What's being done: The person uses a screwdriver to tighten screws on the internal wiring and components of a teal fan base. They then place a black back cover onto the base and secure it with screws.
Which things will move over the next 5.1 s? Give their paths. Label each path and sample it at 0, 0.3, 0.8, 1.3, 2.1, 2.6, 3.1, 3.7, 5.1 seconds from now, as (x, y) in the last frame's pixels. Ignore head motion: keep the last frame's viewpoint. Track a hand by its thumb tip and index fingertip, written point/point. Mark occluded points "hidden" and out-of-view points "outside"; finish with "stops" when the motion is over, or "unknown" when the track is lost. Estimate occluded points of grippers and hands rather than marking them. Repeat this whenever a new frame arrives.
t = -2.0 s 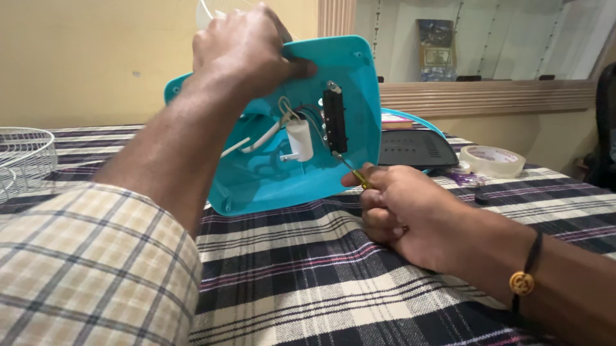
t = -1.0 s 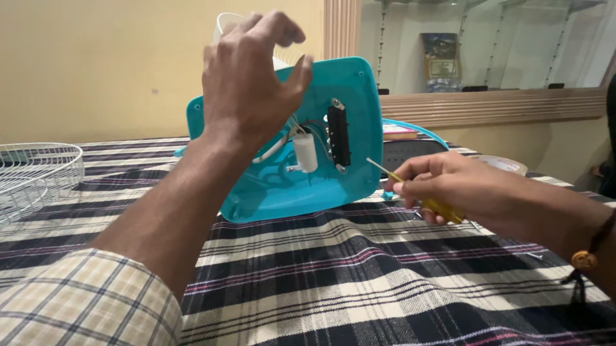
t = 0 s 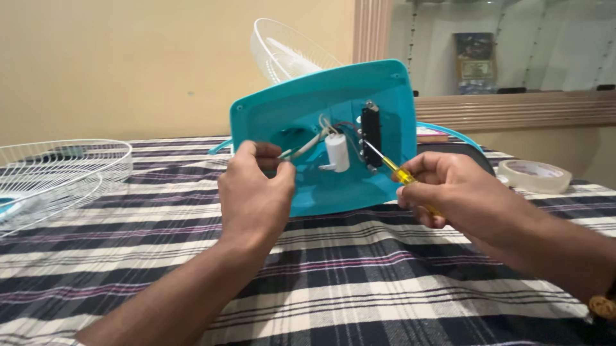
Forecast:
yellow-handled screwdriver: (404, 178) (362, 188) (362, 184) (373, 182) (360, 185) (349, 191) (359, 194) (353, 190) (353, 186)
left hand: (285, 161)/(276, 151) (301, 179)/(311, 184) (309, 160)/(333, 171) (315, 162)/(323, 171) stops
right hand: (395, 187)/(397, 190) (363, 194)/(360, 199) (361, 175)/(363, 187) (373, 181)/(381, 179) (359, 180)/(367, 182) (355, 187)/(358, 198) (357, 180)/(364, 196) (348, 189)/(361, 184) (343, 191)/(351, 185)

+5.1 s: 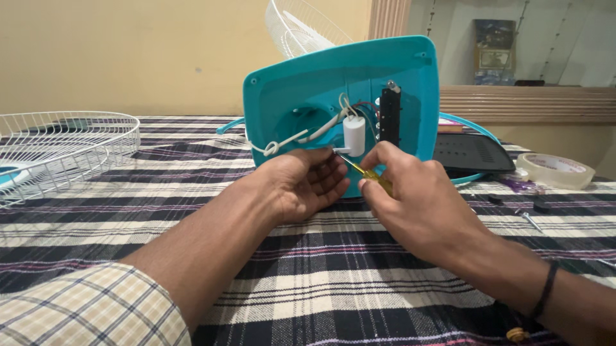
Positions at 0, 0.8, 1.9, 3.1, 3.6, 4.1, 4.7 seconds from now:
yellow-handled screwdriver: (370, 175) (365, 179) (378, 173) (355, 174) (364, 177) (369, 157) (375, 170)
left hand: (329, 148)/(336, 159) (333, 148)/(336, 159) (324, 149)/(331, 157) (329, 150)/(332, 158) (308, 166)/(309, 166) (319, 153)/(329, 158) (339, 153)/(335, 149)
right hand: (360, 180)/(368, 173) (356, 184)/(362, 178) (364, 178)/(364, 158) (361, 168)/(362, 176) (356, 168)/(358, 178) (368, 157)/(369, 154) (359, 173)/(361, 180)

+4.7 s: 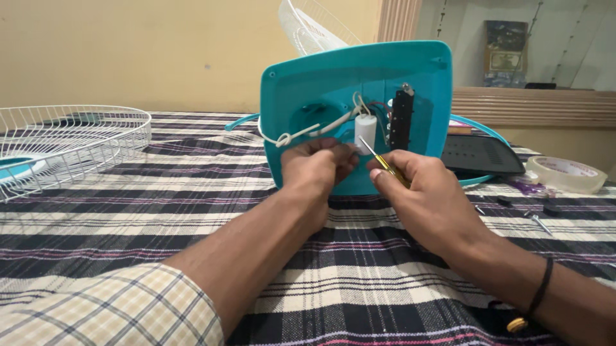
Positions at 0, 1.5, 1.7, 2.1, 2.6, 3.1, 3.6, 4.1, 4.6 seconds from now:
yellow-handled screwdriver: (386, 165) (401, 165) (390, 174) (374, 177) (370, 174) (370, 181) (381, 179) (379, 169) (376, 170)
left hand: (349, 148)/(345, 145) (370, 125)/(346, 104) (367, 127)/(347, 105) (370, 127)/(350, 104) (367, 128)/(348, 106) (356, 96)/(346, 114) (356, 94)/(351, 110) (328, 114)/(352, 101) (343, 114)/(351, 98)
right hand: (370, 168)/(371, 176) (384, 168)/(380, 171) (374, 176)/(372, 176) (361, 177)/(355, 165) (362, 173)/(357, 157) (372, 165)/(364, 177) (387, 166)/(362, 176) (369, 171)/(372, 156) (368, 173)/(368, 158)

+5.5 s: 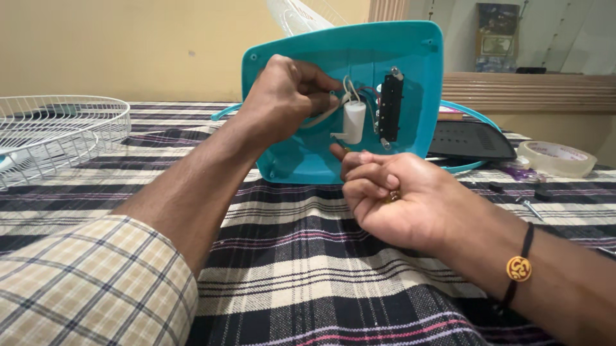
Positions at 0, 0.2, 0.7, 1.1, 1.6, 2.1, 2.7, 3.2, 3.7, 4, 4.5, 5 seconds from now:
teal table fan: (344, 102) (345, 100) (345, 102) (346, 101) (344, 104) (347, 101) (350, 100) (343, 86) (347, 90) stops
yellow-handled screwdriver: (361, 163) (368, 158) (368, 161) (367, 158) (364, 163) (361, 159) (366, 156) (371, 153) (381, 151) (377, 151) stops
left hand: (335, 102)/(338, 86) (334, 101)/(336, 84) (334, 103)/(336, 88) (333, 105)/(337, 89) (282, 30)/(248, 48) (292, 107)/(286, 100) (293, 116)/(289, 112) (280, 103)/(276, 97) (279, 105)/(283, 103) stops
right hand: (363, 158)/(350, 152) (376, 154)/(348, 156) (353, 160)/(356, 146) (356, 165)/(352, 148) (347, 165)/(345, 139) (351, 166)/(346, 138) (357, 148)/(348, 148) (366, 141)/(362, 144) (373, 157)/(370, 137) (368, 150)/(363, 135) (364, 152)/(359, 138) (364, 151)/(355, 131)

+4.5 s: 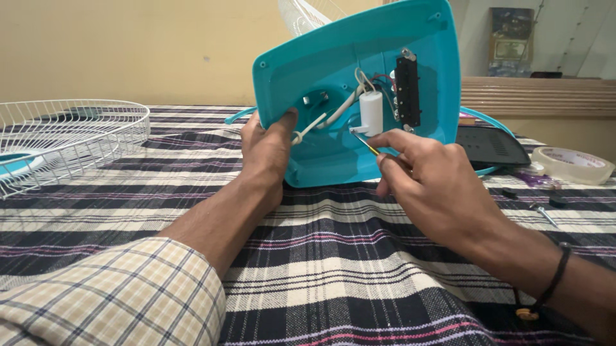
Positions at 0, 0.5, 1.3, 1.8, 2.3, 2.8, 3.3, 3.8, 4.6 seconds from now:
teal table fan: (358, 97) (359, 96) (368, 107) stops
yellow-handled screwdriver: (383, 158) (385, 156) (383, 158) (382, 158) (408, 157) (406, 157) (408, 158) (408, 158) (394, 157)
left hand: (293, 108)/(295, 107) (294, 109)/(296, 108) (304, 114)/(299, 109) (308, 121)/(304, 111) (306, 119)/(305, 105) (306, 119)/(305, 106) (307, 120)/(305, 106) (306, 121)/(305, 107) (309, 122)/(310, 108)
right hand: (377, 157)/(370, 143) (377, 156)/(367, 136) (383, 178)/(375, 156) (391, 160)/(382, 163) (407, 140)/(396, 156) (389, 161)/(388, 146) (386, 158)/(382, 147) (386, 162)/(379, 144) (388, 157)/(379, 148)

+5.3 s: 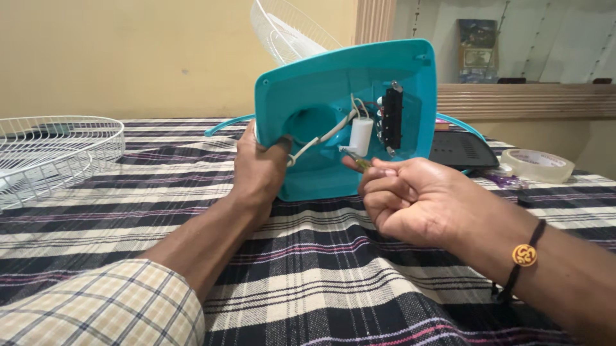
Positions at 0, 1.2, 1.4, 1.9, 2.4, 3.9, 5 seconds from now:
yellow-handled screwdriver: (368, 167) (384, 168) (385, 169) (386, 169) (384, 165) (363, 167) (379, 167)
right hand: (378, 163)/(353, 165) (367, 172)/(362, 158) (368, 172)/(365, 160) (369, 170)/(363, 159) (368, 172)/(357, 154) (370, 168)/(363, 170) (363, 167)/(355, 155)

